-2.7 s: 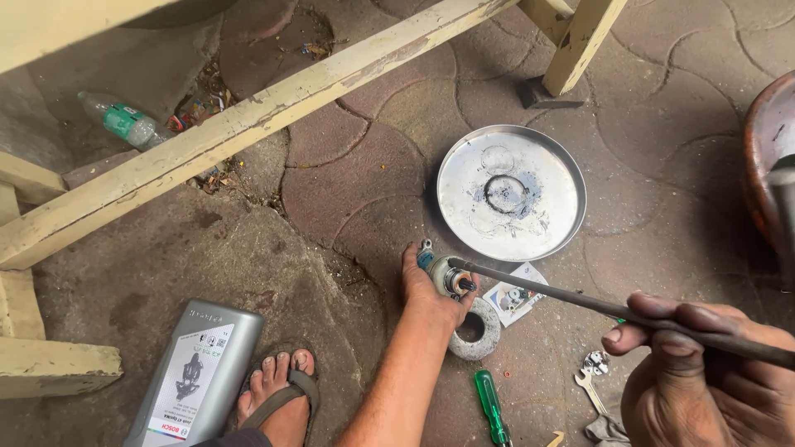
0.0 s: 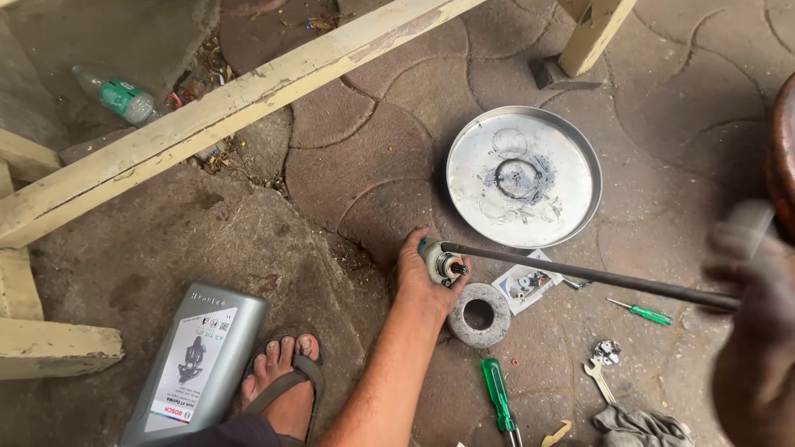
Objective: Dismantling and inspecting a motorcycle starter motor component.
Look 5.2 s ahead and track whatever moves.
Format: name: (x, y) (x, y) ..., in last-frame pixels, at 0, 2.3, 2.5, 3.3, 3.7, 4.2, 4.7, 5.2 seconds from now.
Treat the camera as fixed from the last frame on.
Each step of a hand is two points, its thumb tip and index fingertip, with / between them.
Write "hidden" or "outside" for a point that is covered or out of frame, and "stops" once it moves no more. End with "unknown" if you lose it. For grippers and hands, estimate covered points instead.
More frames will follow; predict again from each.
small cylindrical starter motor: (442, 262) (437, 261) (445, 259) (450, 258) (447, 257) (429, 251) (424, 246) (420, 238)
long metal T-handle socket wrench: (609, 279) (586, 294) (602, 314) (626, 335) (629, 294) (608, 297) (605, 294) (582, 323)
left hand: (425, 229)/(438, 241) (427, 226)/(435, 234) (436, 224)/(437, 234) (438, 221)/(441, 231) (437, 225)/(445, 233) (421, 216)/(426, 224) (416, 213)/(418, 221) (414, 203)/(418, 212)
right hand: (699, 332)/(745, 246) (789, 334)/(727, 298) (740, 328)/(720, 257) (745, 396)/(770, 347) (739, 321)/(772, 251) (723, 340)/(690, 323) (706, 320)/(689, 271) (679, 318)/(706, 231)

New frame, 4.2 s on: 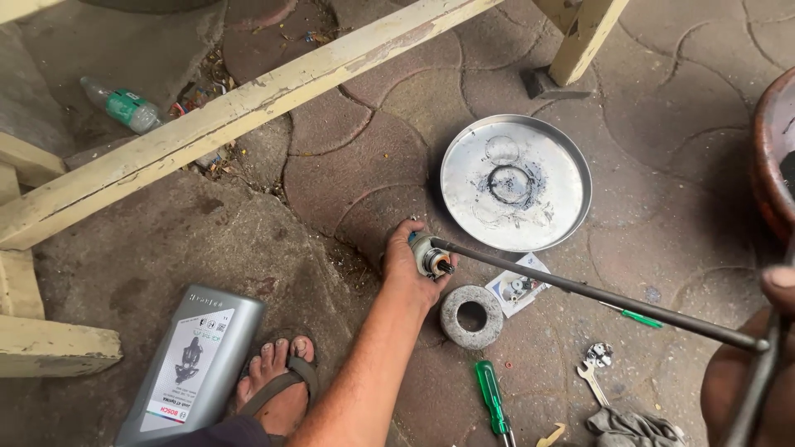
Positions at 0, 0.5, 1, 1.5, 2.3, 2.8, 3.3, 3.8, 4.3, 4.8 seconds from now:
small cylindrical starter motor: (429, 255) (424, 250) (420, 242) (437, 260) (411, 246) (395, 229) (396, 224) (406, 228) (425, 229) (435, 239)
long metal T-handle socket wrench: (602, 296) (601, 295) (576, 317) (590, 312) (568, 320) (531, 334) (526, 340) (540, 337) (575, 302) (573, 264)
left hand: (421, 220)/(426, 228) (416, 217)/(417, 225) (414, 207)/(418, 217) (432, 222)/(443, 233) (408, 216)/(406, 224) (385, 194)/(391, 206) (383, 191)/(384, 201) (397, 189)/(398, 200) (407, 200)/(421, 208) (416, 216)/(439, 221)
right hand: (713, 334)/(683, 320) (699, 319)/(682, 271) (667, 309)/(691, 227) (676, 348)/(682, 310) (661, 309)/(645, 270) (625, 417)/(597, 373) (613, 442)/(579, 377) (626, 401)/(583, 379) (645, 275)/(682, 173) (645, 356)/(647, 252)

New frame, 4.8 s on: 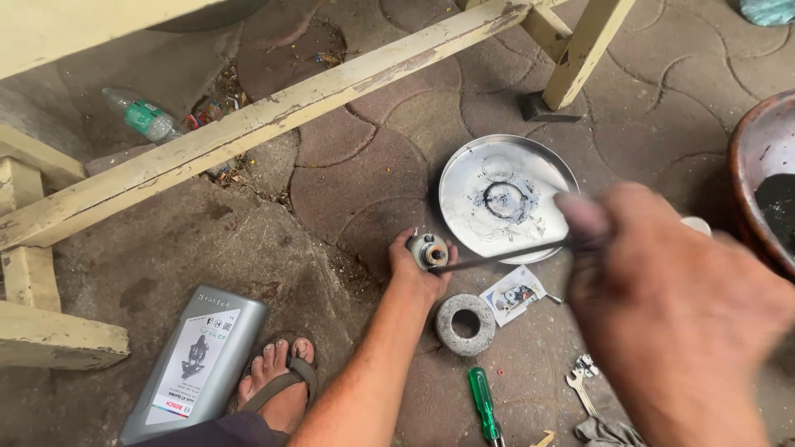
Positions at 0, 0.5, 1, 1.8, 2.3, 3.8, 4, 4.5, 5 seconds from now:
long metal T-handle socket wrench: (534, 250) (540, 264) (552, 278) (554, 277) (536, 305) (518, 305) (543, 260) (538, 294) (521, 310)
right hand: (583, 315)/(594, 243) (601, 298)/(586, 236) (597, 238)/(617, 180) (610, 278)/(621, 253) (600, 278)/(582, 260) (571, 306)/(556, 262) (554, 297)/(547, 243) (609, 266)/(601, 263) (668, 271)/(661, 273)

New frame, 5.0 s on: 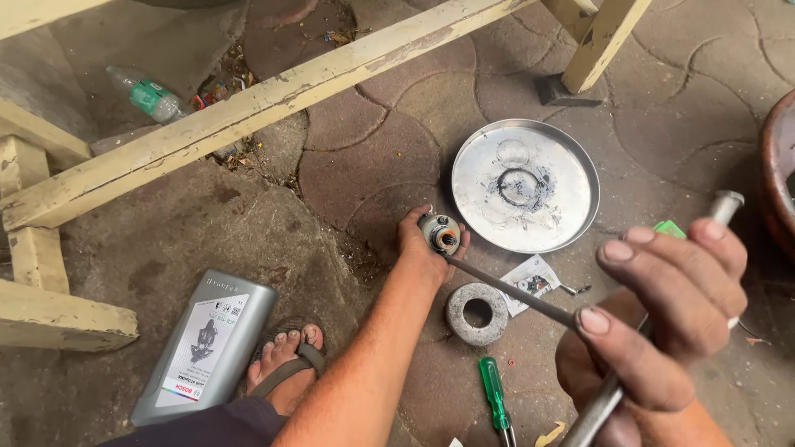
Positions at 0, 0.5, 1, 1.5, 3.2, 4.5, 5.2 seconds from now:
small cylindrical starter motor: (440, 233) (440, 238) (434, 237) (437, 242) (438, 243) (423, 235) (434, 235)
long metal T-handle socket wrench: (540, 305) (570, 287) (561, 292) (546, 300) hidden (534, 290) (544, 309)
left hand: (427, 207)/(446, 220) (422, 210)/(442, 221) (418, 211)/(440, 219) (420, 215)/(443, 226) (421, 212)/(443, 223) (408, 207)/(427, 216) (422, 204)/(439, 215)
right hand: (705, 270)/(697, 271) (658, 268)/(705, 190) (621, 245)/(615, 251) (589, 276)/(586, 273) unknown

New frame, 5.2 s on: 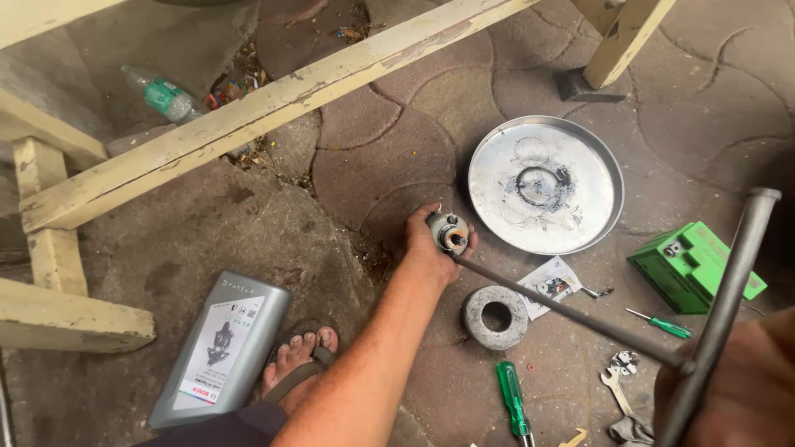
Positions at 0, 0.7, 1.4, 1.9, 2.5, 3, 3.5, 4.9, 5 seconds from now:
small cylindrical starter motor: (448, 232) (432, 224) (419, 227) (423, 232) (424, 229) (422, 222) (408, 220) (418, 213) (418, 225)
long metal T-handle socket wrench: (571, 313) (547, 339) (573, 321) (562, 315) (565, 322) (541, 311) (538, 313) (543, 321) (546, 323)
left hand: (435, 201)/(453, 212) (421, 189)/(437, 203) (414, 193)/(418, 206) (426, 199)/(426, 208) (433, 201)/(430, 207) (428, 191)/(427, 198) (409, 190)/(408, 199) (426, 191)/(426, 199) (425, 187)/(425, 198)
right hand: (595, 360)/(623, 315) (548, 442)/(523, 365) (676, 402)/(636, 375) (623, 401)/(588, 341) (608, 384)/(566, 339) (561, 420)/(552, 317) (577, 389)/(562, 322) (566, 392)/(557, 347) (555, 383)/(549, 330)

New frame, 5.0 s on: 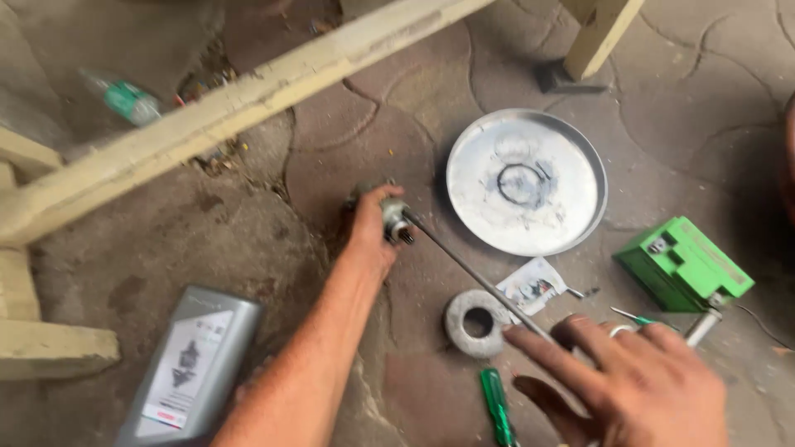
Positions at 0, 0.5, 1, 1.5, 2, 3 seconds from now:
small cylindrical starter motor: (393, 219) (396, 194) (383, 197) (389, 197) (389, 200) (402, 188)
long metal T-handle socket wrench: (522, 315) (534, 270) (513, 262) (520, 312) (513, 319) (513, 302)
left hand: (396, 179)/(398, 190) (399, 170)/(398, 175) (387, 173)/(393, 182) (374, 164)/(387, 177) (374, 166)/(388, 178) (393, 153)/(401, 166)
right hand: (533, 376)/(524, 323) (593, 338)/(558, 305) (592, 349)/(559, 318) (589, 397)/(562, 369) (579, 394)/(547, 366) (554, 386)/(528, 319)

